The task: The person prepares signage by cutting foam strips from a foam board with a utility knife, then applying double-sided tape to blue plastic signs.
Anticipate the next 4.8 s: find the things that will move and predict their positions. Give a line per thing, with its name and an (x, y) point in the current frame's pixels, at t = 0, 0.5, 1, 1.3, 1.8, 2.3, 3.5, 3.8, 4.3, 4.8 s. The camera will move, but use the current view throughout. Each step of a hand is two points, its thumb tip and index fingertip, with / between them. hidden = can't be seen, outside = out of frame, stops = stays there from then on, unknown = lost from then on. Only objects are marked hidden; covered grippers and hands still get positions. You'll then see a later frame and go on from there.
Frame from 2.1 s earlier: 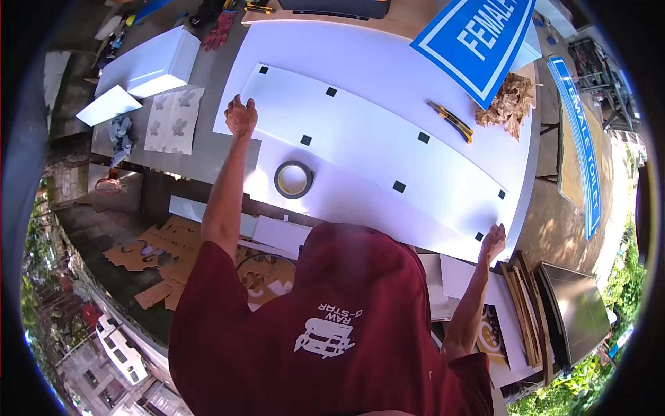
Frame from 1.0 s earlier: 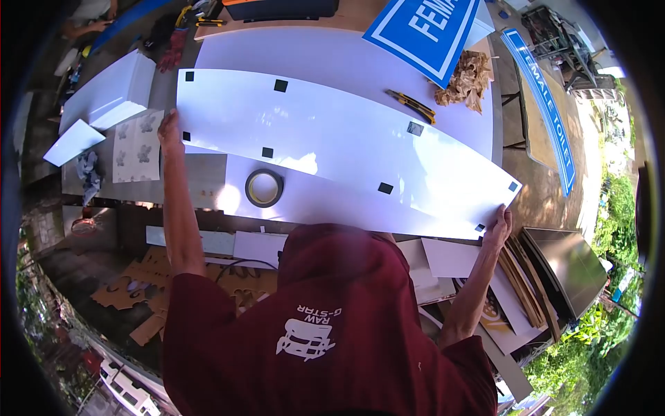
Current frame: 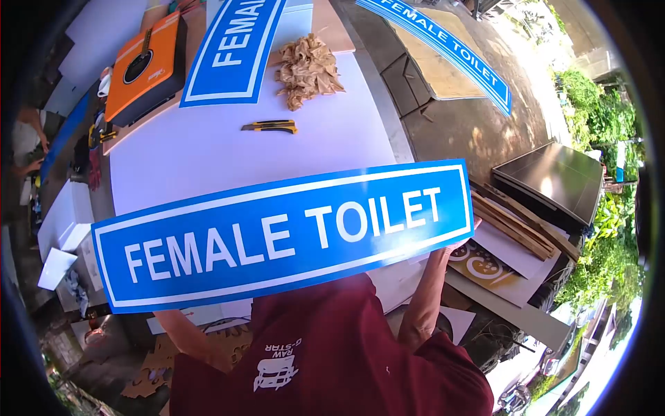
blue FEMALE TOILET sign: (296, 235) (381, 220) (405, 185) (448, 137) (474, 77) (453, 42) (450, 50) (453, 49) (454, 50) (447, 43)
left hand: (105, 261)/(108, 236) (149, 258)/(155, 210) (226, 192)/(252, 133) (356, 77)/(354, 62) (410, 25)/(407, 21) (382, 5)/(380, 5) outside/(354, 1) outside outside outside
right hand: (478, 217)/(470, 196) (494, 216)/(486, 205) (489, 216)/(482, 214) (510, 188)/(505, 188) (536, 154)/(533, 152) (521, 102)/(519, 101) (511, 102)/(511, 106) (512, 98)/(517, 100) (510, 85)/(510, 92) (516, 98)/(506, 106)

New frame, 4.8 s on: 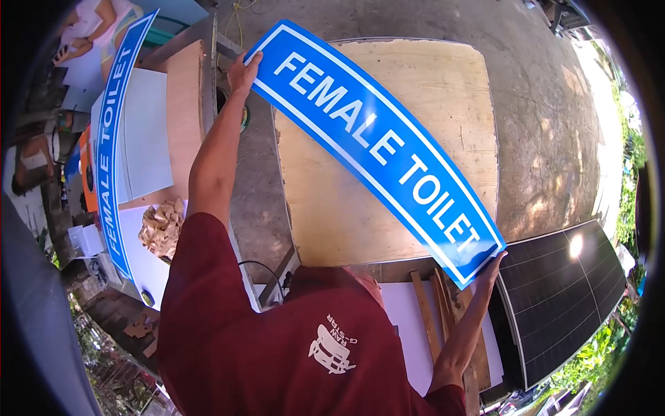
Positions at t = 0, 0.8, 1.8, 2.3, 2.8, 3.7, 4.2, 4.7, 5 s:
blue FEMALE TOILET sign: (384, 148) (376, 134) stops
blue FEMALE TOILET sign: (109, 140) (109, 140) (114, 153) (119, 214) (149, 205) (158, 226) (168, 283) (170, 273) (172, 275)
brown backing paper: hidden hidden hidden hidden hidden hidden (149, 312) (162, 280) (166, 280)
left hand: (262, 52)/(248, 52) (204, 225)/(208, 222) (126, 279)/(126, 273) (149, 328)/(147, 321) (158, 335)/(155, 331) (129, 344)/(138, 319) (128, 319)/(127, 310) (130, 291)/(130, 282) (133, 281)/(134, 273)
right hand: (507, 251)/(491, 243) (502, 281)/(491, 280) (333, 343)/(329, 336) (156, 268)/(160, 255) (120, 218)/(121, 206) (125, 331)/(121, 323) (143, 329)/(132, 323) (208, 310)/(208, 300) (215, 305)/(205, 299)

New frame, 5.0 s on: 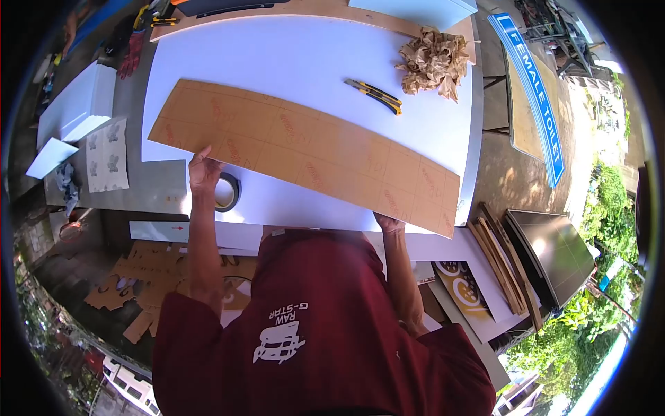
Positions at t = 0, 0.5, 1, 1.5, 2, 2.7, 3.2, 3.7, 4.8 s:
blue FEMALE TOILET sign: (312, 146) (317, 143) (288, 126) (269, 121) stops
brown backing paper: (312, 146) (320, 142) (276, 126) (229, 134) stops
left hand: (208, 145)/(211, 132) (211, 139)/(219, 136) (178, 139)/(151, 144) (191, 146)/(178, 134) (190, 147)/(179, 137) stops
right hand: (400, 193)/(392, 179) (417, 211)/(400, 196) (329, 166)/(333, 175) (162, 135)/(176, 128) (157, 139)/(171, 128) (161, 135)/(173, 128) (159, 137)/(173, 127) (162, 135)/(171, 131) (160, 135)/(168, 133)

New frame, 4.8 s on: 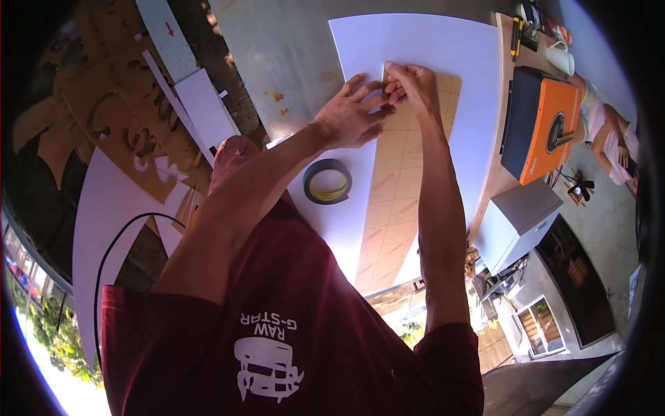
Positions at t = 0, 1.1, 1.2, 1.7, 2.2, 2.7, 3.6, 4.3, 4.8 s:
brown backing paper: (402, 179) (402, 179) (402, 179) (402, 179) (401, 186) (394, 168) (397, 190) (351, 234) (368, 236)
left hand: (377, 128)/(389, 113) (376, 130)/(391, 115) (377, 130)/(392, 115) (375, 129)/(390, 113) (376, 134)/(391, 118) (379, 144)/(385, 127) (390, 91)/(404, 61) (386, 81)/(401, 51) (390, 105)/(397, 53)
right hand: (389, 66)/(392, 80) (397, 79)/(393, 71) (397, 78)/(396, 74) (398, 73)/(396, 71) (380, 66)/(393, 78) (411, 115)/(409, 121) (414, 228)/(409, 232) (379, 304)/(377, 306) (394, 302)/(397, 300)

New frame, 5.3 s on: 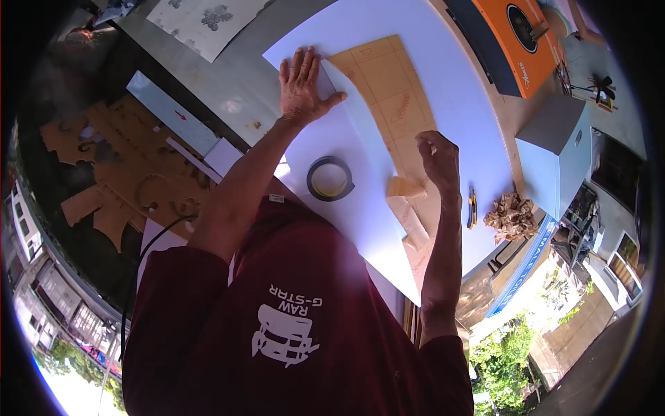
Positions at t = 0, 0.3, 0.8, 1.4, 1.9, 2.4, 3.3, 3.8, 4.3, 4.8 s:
brown backing paper: (410, 166) (410, 166) (410, 166) (400, 155) (403, 155) (405, 157) (395, 127) (409, 187) (392, 197) (402, 201)
left hand: (344, 94)/(318, 55) (343, 94)/(316, 54) (342, 93)/(314, 54) (342, 93)/(313, 53) (342, 92)/(320, 52) (340, 93)/(327, 59) (351, 106)/(334, 57) (352, 105)/(335, 50) (341, 90)/(333, 46) (338, 90)/(330, 45)
right hand: (423, 140)/(420, 137) (323, 62)/(351, 62) (328, 56)/(353, 52) (331, 56)/(355, 51) (341, 53)/(353, 53) (333, 58)/(346, 58) (383, 95)/(386, 108) (442, 254)/(436, 263) (454, 302)/(449, 304) (407, 234)/(415, 225)

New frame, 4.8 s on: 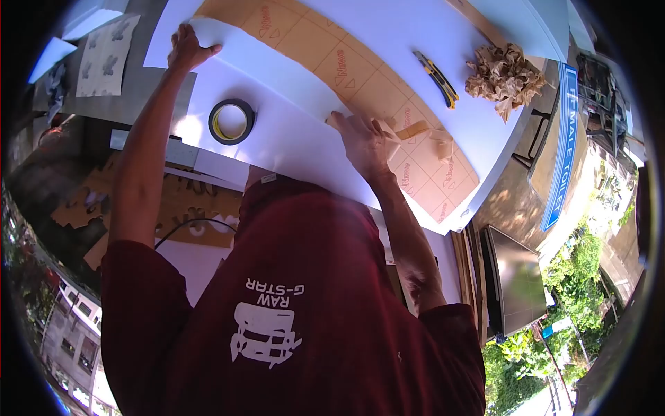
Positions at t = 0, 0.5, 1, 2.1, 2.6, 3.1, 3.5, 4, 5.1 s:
brown backing paper: (379, 120) (370, 81) (370, 81) (394, 69) (394, 67) (389, 71) (386, 74) (387, 73) (376, 89)
left hand: (217, 47)/(187, 23) (220, 49)/(187, 24) (211, 42)/(175, 29) (204, 43)/(172, 32) (203, 42)/(173, 31) (207, 43)/(182, 27) (207, 44)/(184, 27) (218, 43)/(185, 24) (231, 41)/(194, 16)
right hand: (342, 136)/(344, 121) (464, 191)/(466, 189) (224, 21)/(241, 15) (201, 13)/(212, 0) (196, 9)/outside (198, 4)/(211, 1) (203, 8)/(211, 6) (211, 4)/(227, 4) (381, 100)/(386, 118)

